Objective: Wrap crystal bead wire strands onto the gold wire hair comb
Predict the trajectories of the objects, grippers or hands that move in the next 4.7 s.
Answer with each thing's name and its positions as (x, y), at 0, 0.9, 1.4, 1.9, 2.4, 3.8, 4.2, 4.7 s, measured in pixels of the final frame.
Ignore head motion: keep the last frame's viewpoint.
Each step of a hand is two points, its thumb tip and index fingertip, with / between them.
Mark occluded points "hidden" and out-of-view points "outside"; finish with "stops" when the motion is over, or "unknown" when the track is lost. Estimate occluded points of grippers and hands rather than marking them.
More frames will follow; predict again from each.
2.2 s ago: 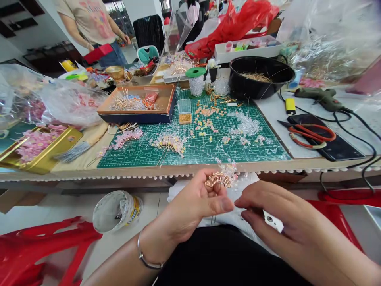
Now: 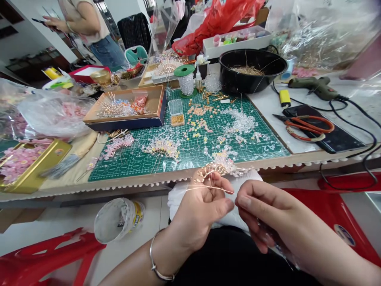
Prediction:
gold wire hair comb with beads and flowers: (215, 169) (208, 170) (210, 172) (211, 174) (204, 171) (205, 170) (207, 171) (209, 172)
crystal bead wire strand: (275, 246) (272, 239) (271, 234) (265, 235) hidden (259, 231) (253, 230) (256, 226)
left hand: (236, 199)/(218, 182) (229, 194)/(211, 182) (229, 195)/(212, 184) (227, 196)/(212, 184) (219, 187)/(207, 182) (219, 188)/(207, 179) (223, 191)/(208, 180) (222, 192)/(209, 181)

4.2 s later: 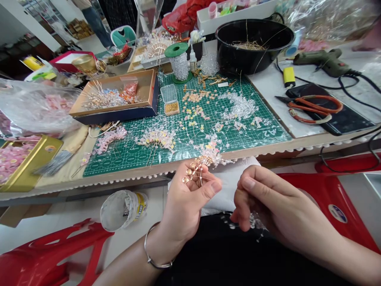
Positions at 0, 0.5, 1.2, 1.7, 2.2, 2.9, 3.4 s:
gold wire hair comb with beads and flowers: (202, 161) (204, 162) (191, 165) (185, 166) (196, 170) (202, 179) (197, 177)
crystal bead wire strand: (251, 221) (255, 217) (265, 224) (267, 222) (269, 220) hidden hidden
left hand: (220, 182)/(204, 171) (219, 183)/(205, 171) (210, 187)/(195, 174) (204, 187)/(190, 178) (223, 197)/(206, 190) (224, 194)/(213, 194) (216, 188)/(200, 194)
right hand: (241, 177)/(244, 196) (237, 175)/(239, 188) (246, 186)/(253, 203) (241, 196)/(243, 200) (249, 193)/(252, 217) (249, 191)/(252, 204) (240, 211)/(251, 222)

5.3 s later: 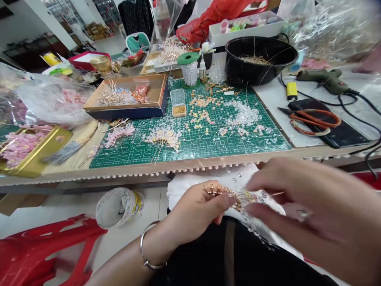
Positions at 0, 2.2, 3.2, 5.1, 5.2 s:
gold wire hair comb with beads and flowers: (231, 196) (238, 224) (236, 227) (240, 220) (240, 220)
crystal bead wire strand: (298, 214) (274, 199) (270, 201) (274, 195) (274, 193)
left hand: (237, 196)/(221, 216) (230, 229)/(226, 224) (232, 230)/(232, 230) (253, 243)/(231, 223) (251, 241)/(229, 222)
right hand: (250, 202)/(252, 196) (277, 192)/(271, 195) (277, 200)/(264, 195) (250, 176)/(249, 198) (252, 178)/(253, 193)

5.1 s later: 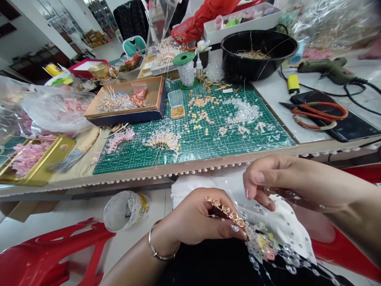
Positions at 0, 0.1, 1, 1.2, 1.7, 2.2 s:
gold wire hair comb with beads and flowers: (243, 226) (243, 225) (232, 225) (232, 224) (231, 221) (235, 224)
crystal bead wire strand: (277, 199) (277, 197) (251, 202) (254, 197) (270, 160) (258, 181)
left hand: (256, 251)/(233, 228) (255, 248)/(232, 226) (233, 233)/(223, 221) (232, 235)/(223, 222) (243, 242)/(223, 222) (246, 241)/(224, 224)
right hand: (251, 180)/(251, 202) (253, 181)/(255, 197) (249, 192)/(262, 203) (254, 194)/(267, 196) (290, 137)/(282, 146) (246, 166)/(251, 171)

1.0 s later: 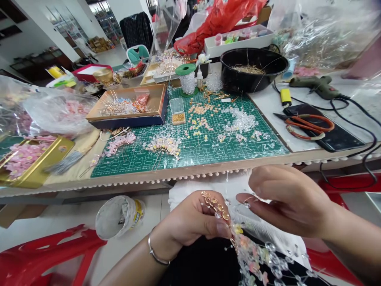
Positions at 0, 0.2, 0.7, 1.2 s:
crystal bead wire strand: (249, 205) (251, 200) (265, 166) (255, 185)
left hand: (232, 234)/(222, 225) (232, 236)/(222, 225) (242, 243)/(223, 225) (244, 242)/(223, 227)
right hand: (246, 196)/(259, 206) (252, 197)/(263, 199) (282, 146)/(275, 154) (244, 171)/(249, 176)

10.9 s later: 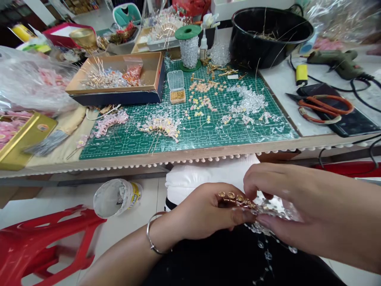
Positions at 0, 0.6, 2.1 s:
gold wire hair comb with beads and flowers: (250, 207) (250, 208) (259, 220)
crystal bead wire strand: (271, 207) (260, 194) (259, 198)
left hand: (269, 226)/(248, 219) (227, 223)/(252, 229) (243, 203)/(249, 207)
right hand: (259, 208)/(254, 203) (259, 205)/(256, 208) (246, 206)/(250, 215)

